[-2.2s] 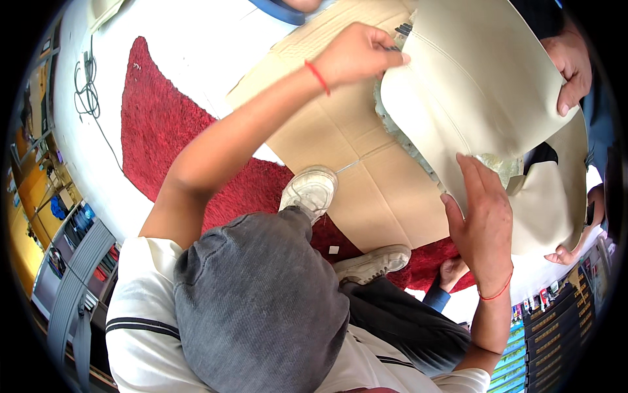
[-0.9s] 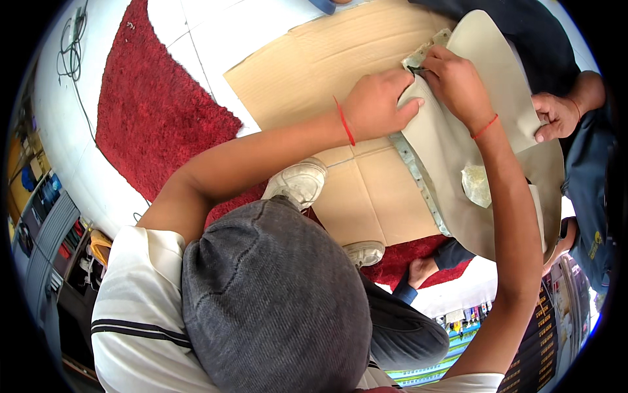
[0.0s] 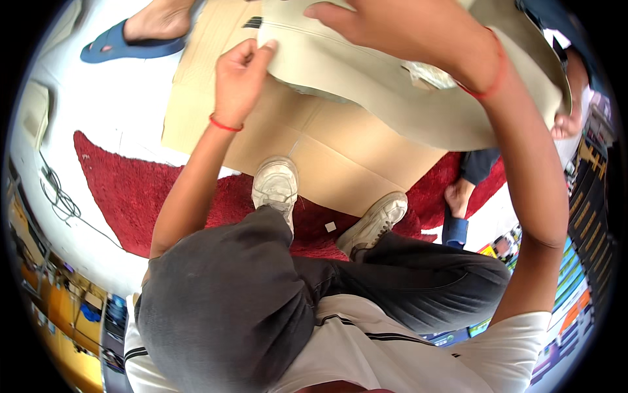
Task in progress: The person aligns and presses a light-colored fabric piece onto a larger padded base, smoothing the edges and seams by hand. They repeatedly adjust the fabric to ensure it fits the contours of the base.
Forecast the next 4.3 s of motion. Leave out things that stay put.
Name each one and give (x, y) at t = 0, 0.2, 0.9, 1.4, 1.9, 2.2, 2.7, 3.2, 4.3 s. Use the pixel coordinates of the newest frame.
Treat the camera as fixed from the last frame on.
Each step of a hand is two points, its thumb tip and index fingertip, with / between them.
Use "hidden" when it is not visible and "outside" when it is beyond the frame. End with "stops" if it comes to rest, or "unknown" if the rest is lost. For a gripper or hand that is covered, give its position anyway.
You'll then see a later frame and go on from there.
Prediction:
beige leather cover: (402, 79) (402, 73) (399, 55) (359, 46) (381, 42) (409, 46) (401, 39) (458, 53) (445, 52)
left hand: (275, 45)/(268, 64) (275, 50)/(250, 46) (395, 65)/(386, 56) (373, 104)/(381, 92) (342, 60)/(350, 48) (383, 16)/(375, 15) (327, 29)/(310, 25) (327, 34)/(324, 26) (312, 47)/(306, 22)
right hand: (334, 4)/(320, 1) (453, 147)/(452, 136) (441, 94)/(436, 81) (418, 62)/(414, 53) (425, 91)/(418, 80) (409, 91)/(408, 80) (425, 65)/(404, 73) (406, 71)/(392, 60) (395, 68)/(396, 48)

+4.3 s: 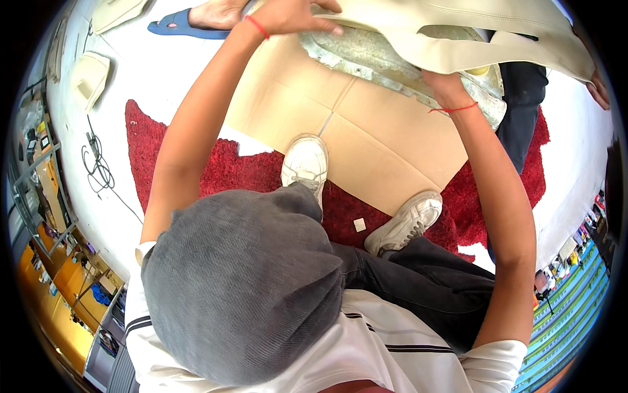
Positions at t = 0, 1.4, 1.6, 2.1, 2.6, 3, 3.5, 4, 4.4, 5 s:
beige leather cover: (446, 25) (437, 21) (443, 24) (443, 25) (435, 23) (411, 26) (358, 28) (381, 27) (414, 16) (398, 12)
left hand: (335, 27)/(331, 12) (335, 34)/(340, 22) (336, 38)/(347, 29) (349, 10)/(350, 9) (323, 31)/(322, 15) (302, 24)/(313, 17) (300, 23)/(307, 19) (298, 27)/(301, 16) (325, 35)/(340, 26) (321, 59)/(341, 43)
right hand: (410, 49)/(410, 34) (394, 73)/(412, 54) (394, 75)/(411, 57) (390, 76)/(408, 57) (402, 35)/(405, 46) (403, 35)/(399, 35) (395, 26)/(403, 38) (400, 35)/(400, 40) (394, 80)/(408, 67) (389, 82)/(391, 77)

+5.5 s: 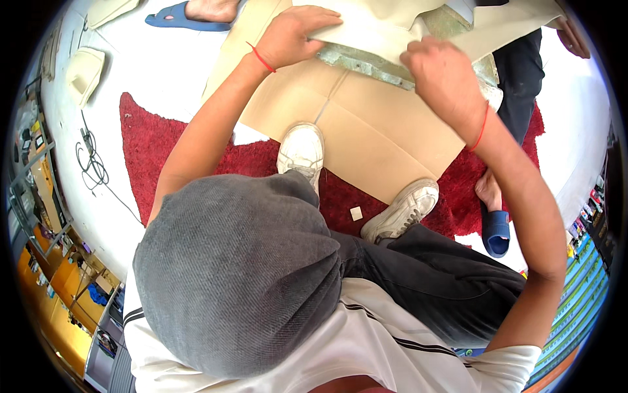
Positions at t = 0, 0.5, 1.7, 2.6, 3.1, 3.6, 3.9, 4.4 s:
beige leather cover: (392, 22) (396, 34) (442, 20) (419, 56) (412, 45) (388, 38) (370, 35) (388, 55)
left hand: (324, 35)/(345, 20) (345, 46)/(369, 34) (400, 15)/(408, 13) (375, 63)/(407, 50) (375, 59)/(406, 49) (362, 72)/(408, 60) (369, 64)/(400, 52) (364, 76)/(408, 66)
right hand: (418, 64)/(415, 64) (366, 136)/(367, 130) (401, 71)/(389, 70) (460, 132)/(459, 122) (467, 70)/(446, 70) (464, 59)/(449, 51) (458, 42)/(448, 37) (450, 43)/(438, 38)

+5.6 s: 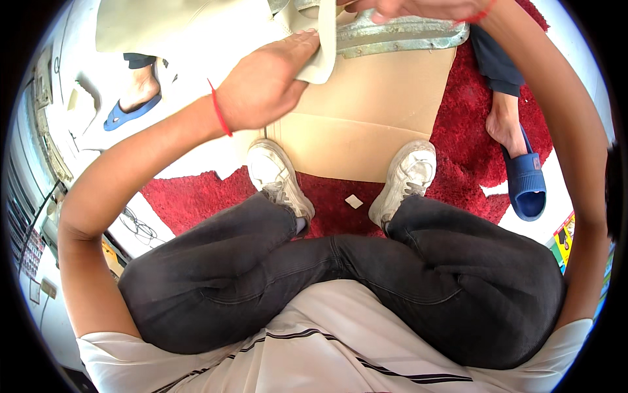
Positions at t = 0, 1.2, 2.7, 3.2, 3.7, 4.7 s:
beige leather cover: (250, 25) (256, 37) (252, 23) (237, 18) (229, 28) (250, 33)
left hand: (295, 79)/(310, 38) (337, 75)/(327, 25) (334, 43)/(340, 23) (309, 31)/(321, 25) (288, 25)/(300, 19) (346, 58)/(347, 29)
right hand: (380, 22)/outside (373, 6)/(364, 5) outside outside outside outside

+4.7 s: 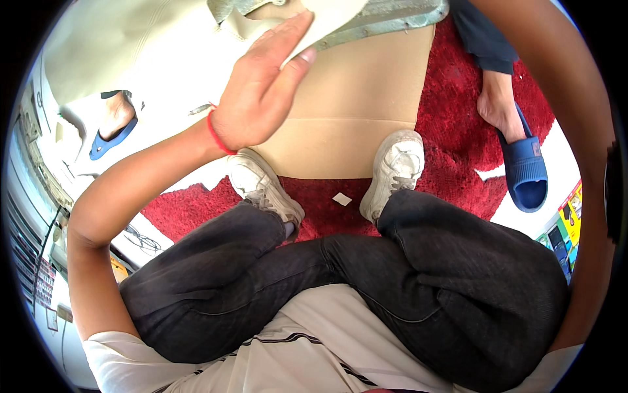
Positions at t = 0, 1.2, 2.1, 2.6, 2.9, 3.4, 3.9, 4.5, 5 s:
beige leather cover: (201, 44) (199, 37) (242, 39) (279, 20) (295, 35) (300, 29) (272, 31) (289, 10) (287, 44)
left hand: (306, 56)/(308, 21) (325, 48)/(320, 18) (353, 74)/(334, 4) (341, 42)/outside outside outside outside outside outside
right hand: outside outside outside (462, 10)/(457, 28) outside outside outside outside (457, 10)/outside

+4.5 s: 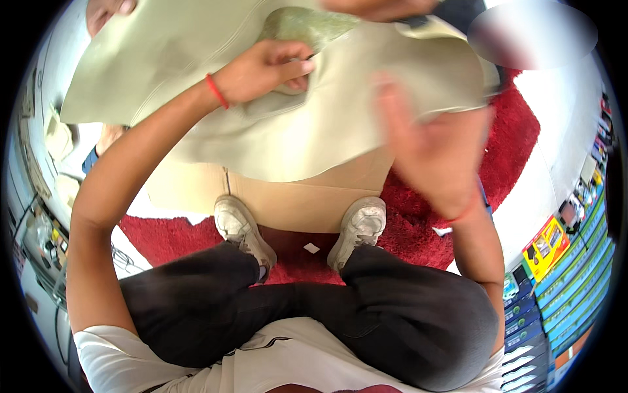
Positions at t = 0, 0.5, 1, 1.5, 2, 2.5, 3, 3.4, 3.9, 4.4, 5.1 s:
beige leather cover: (294, 103) (285, 122) (296, 112) (281, 115) (210, 67) (286, 117) (271, 105) (269, 107) (256, 122) (269, 112) (247, 134)
left hand: (310, 66)/(309, 76) (335, 61)/(327, 74) (337, 60)/(327, 74) (317, 73)/(319, 69) (316, 68)/(320, 65) (328, 71)/(331, 73) (314, 128)/(320, 81) (322, 146)/(323, 90) (308, 165)/(305, 109) (273, 101)/(263, 114) (287, 166)/(301, 146)
right hand: (383, 93)/(381, 89) (433, 118)/(440, 99) (421, 86)/(431, 53) (398, 117)/(406, 91) (226, 111)/(243, 119) (408, 142)/(402, 124) (441, 137)/(446, 113) (442, 137)/(442, 119) (456, 88)/(427, 86) (446, 86)/(411, 88) (345, 131)/(331, 125)

